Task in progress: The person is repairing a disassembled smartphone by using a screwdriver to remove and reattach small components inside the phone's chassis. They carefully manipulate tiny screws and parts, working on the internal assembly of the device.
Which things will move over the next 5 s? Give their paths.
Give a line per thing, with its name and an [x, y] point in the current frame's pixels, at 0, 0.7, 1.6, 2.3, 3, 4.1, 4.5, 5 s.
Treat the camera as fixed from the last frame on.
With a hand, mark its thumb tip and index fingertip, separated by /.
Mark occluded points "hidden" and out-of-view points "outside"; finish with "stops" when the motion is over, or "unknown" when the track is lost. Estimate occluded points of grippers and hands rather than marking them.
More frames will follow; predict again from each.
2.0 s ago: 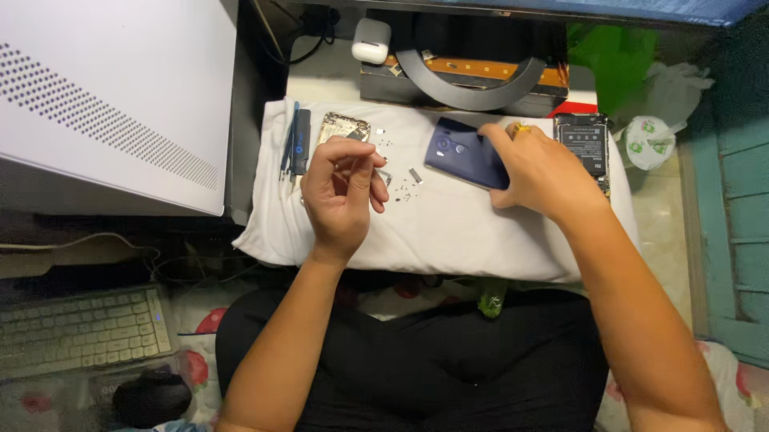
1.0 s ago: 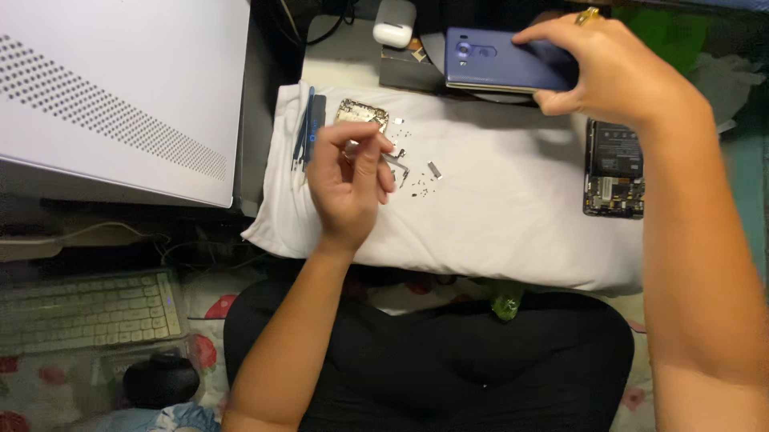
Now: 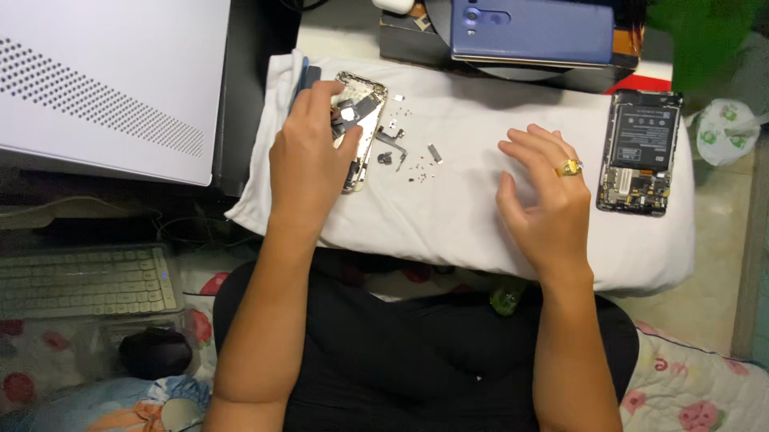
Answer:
gold phone chassis: [352, 131] [352, 131] [352, 131] [345, 138] [502, 174] [503, 206] [490, 204] [502, 204]
gold precision screwdriver: hidden hidden hidden hidden [311, 109] [469, 185] hidden hidden
small black speaker module: [350, 114] [467, 181] [462, 111] stops
narrow dark logic board: [362, 109] [362, 109] [349, 114] [331, 97] [364, 94] [490, 182] [357, 116] [362, 119]
left hand: [352, 136]/[336, 92] [461, 204]/[476, 159] [347, 128]/[343, 89] [337, 108]/[322, 68] [354, 112]/[336, 86] [451, 193]/[469, 180] [350, 129]/[346, 106] [366, 126]/[370, 111]
right hand: [505, 172]/[499, 147] [466, 183]/[469, 157] [392, 160]/[402, 171] [364, 172]/[375, 184] [558, 171]/[544, 179] [534, 206]/[523, 180] [481, 240]/[489, 172] [475, 209]/[523, 158]

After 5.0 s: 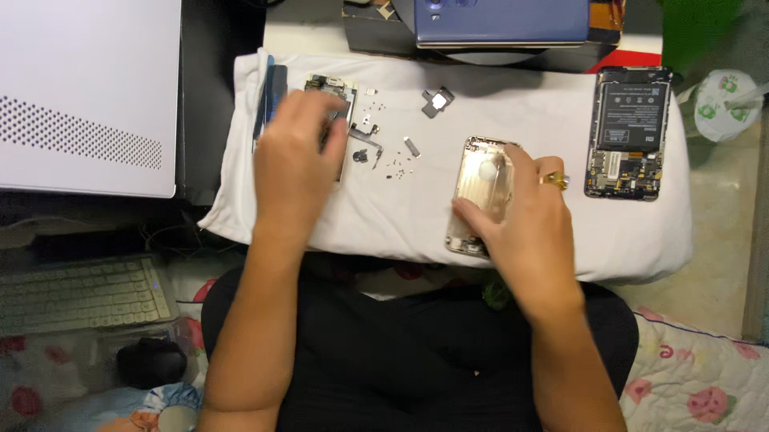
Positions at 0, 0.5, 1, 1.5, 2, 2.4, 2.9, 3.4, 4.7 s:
gold phone chassis: [483, 198] [476, 192] [474, 171] [480, 169] stops
small black speaker module: [437, 102] [438, 101] [438, 122] [485, 189] [482, 192] [474, 200] [476, 211] stops
left hand: [337, 123]/[340, 108] [414, 119]/[422, 93] [427, 129]/[419, 126] [466, 192]/[461, 205] [465, 189]/[456, 189] [455, 198]/[446, 194] [450, 209]/[451, 204] [456, 212]/[450, 209] [457, 217]/[456, 213]
right hand: [458, 204]/[506, 148] [484, 267]/[494, 169] [474, 241]/[486, 170] [500, 194]/[484, 167] [485, 198]/[484, 172] [491, 205]/[493, 191] [500, 211]/[496, 198] [497, 211]/[491, 197] [487, 229]/[487, 206]

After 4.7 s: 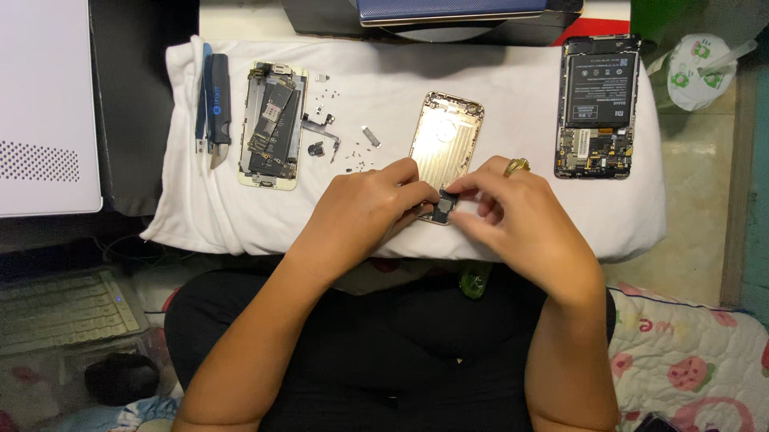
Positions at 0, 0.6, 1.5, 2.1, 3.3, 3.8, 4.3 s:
gold precision screwdriver: hidden hidden [331, 155] [271, 141] [334, 115] [328, 111] [289, 97]
small black speaker module: [445, 205] [443, 206] [442, 191] stops
left hand: [424, 208]/[422, 204] [426, 222]/[417, 206] [354, 141]/[373, 141] [292, 121]/[343, 140] [355, 131]/[348, 114] [349, 127]/[342, 111] [306, 103]/[297, 91]
right hand: [456, 217]/[454, 194] [443, 231]/[453, 198] [444, 197]/[451, 186] [445, 193]/[456, 183] [448, 196]/[446, 165] [446, 195]/[449, 181] [448, 198]/[452, 183]

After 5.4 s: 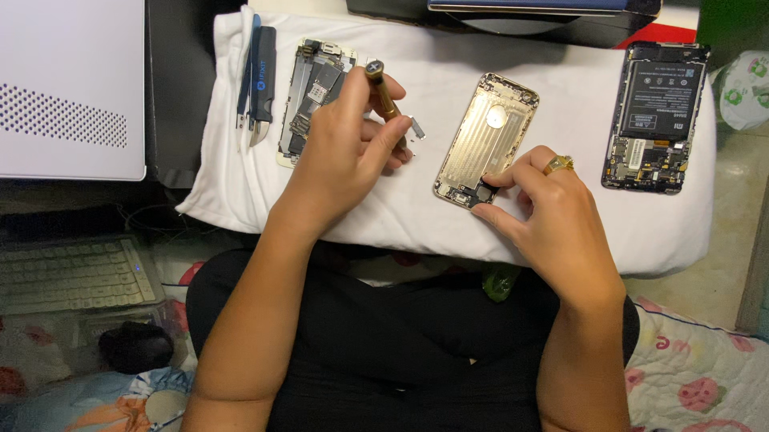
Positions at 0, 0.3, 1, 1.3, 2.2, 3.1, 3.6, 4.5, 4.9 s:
gold precision screwdriver: [387, 103] [383, 104] [391, 105] [396, 110] [446, 134] [447, 135] [449, 136] [477, 152] hidden
left hand: [405, 119]/[391, 105] [404, 118]/[391, 95] [410, 119]/[399, 99] [413, 121]/[402, 102] [460, 146]/[430, 80] [459, 146]/[435, 88] [463, 147]/[436, 89] [476, 171]/[485, 129] [486, 171]/[536, 160]
right hand: [478, 211]/[489, 184] [478, 212]/[489, 186] [477, 212]/[489, 185] [477, 211]/[489, 186] [472, 211]/[484, 181] [470, 210]/[479, 183] [471, 210]/[479, 181] [473, 208]/[486, 190] [470, 205]/[511, 196]

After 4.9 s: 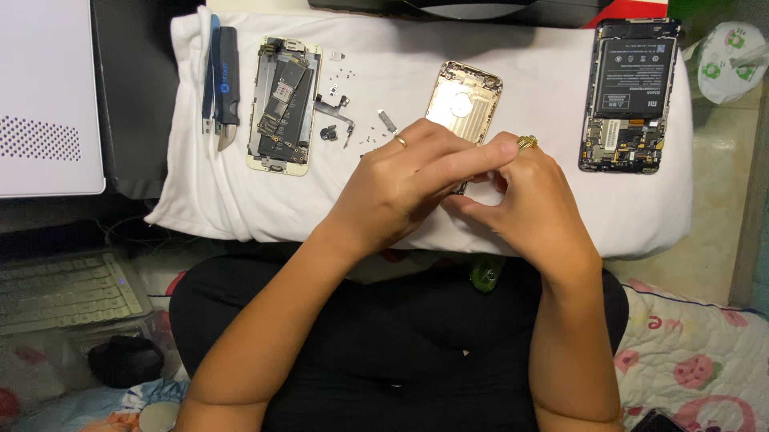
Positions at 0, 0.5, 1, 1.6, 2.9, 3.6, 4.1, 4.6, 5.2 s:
left hand: [457, 161]/[502, 146] [474, 165]/[501, 144] [477, 166]/[507, 147] [474, 165]/[505, 144] [467, 156]/[494, 136] [461, 155]/[493, 141] [468, 161]/[492, 139] stops
right hand: [449, 196]/[489, 184] [453, 199]/[484, 186] [454, 200]/[475, 181] [455, 201]/[467, 182] [453, 205]/[471, 185] [450, 206]/[458, 187] [449, 201]/[457, 183] [453, 197]/[460, 185] [453, 197]/[452, 183]

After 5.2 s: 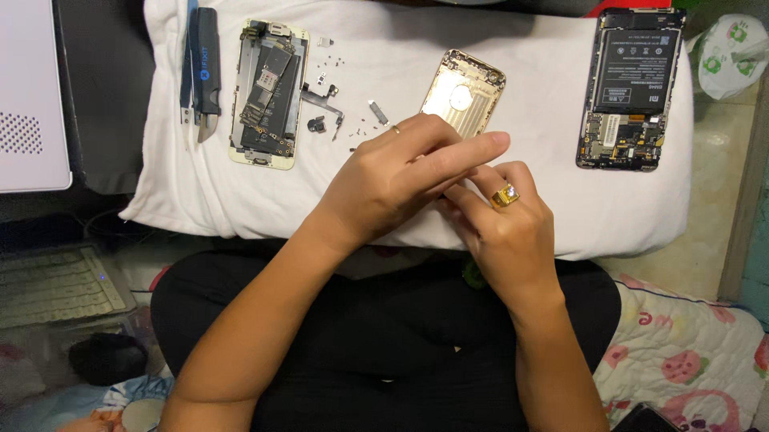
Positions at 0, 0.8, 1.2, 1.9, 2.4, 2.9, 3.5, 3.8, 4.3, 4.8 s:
gold precision screwdriver: hidden hidden hidden hidden hidden hidden [429, 121] [427, 121] [383, 116] [364, 114]
left hand: [459, 155]/[495, 140] [451, 146]/[499, 139] [459, 157]/[498, 127] [459, 159]/[485, 126] [456, 148]/[467, 114] [451, 144]/[463, 102] [441, 130]/[430, 70] [439, 126]/[426, 62] [399, 120]/[370, 52] [372, 117]/[335, 38]
right hand: [446, 193]/[445, 179] [445, 193]/[449, 188] [441, 194]/[449, 188] [437, 194]/[446, 188] [438, 192]/[442, 183] [439, 191]/[441, 184] [438, 194]/[439, 185] [445, 190]/[440, 183] [450, 175]/[456, 171] [457, 168]/[455, 165]

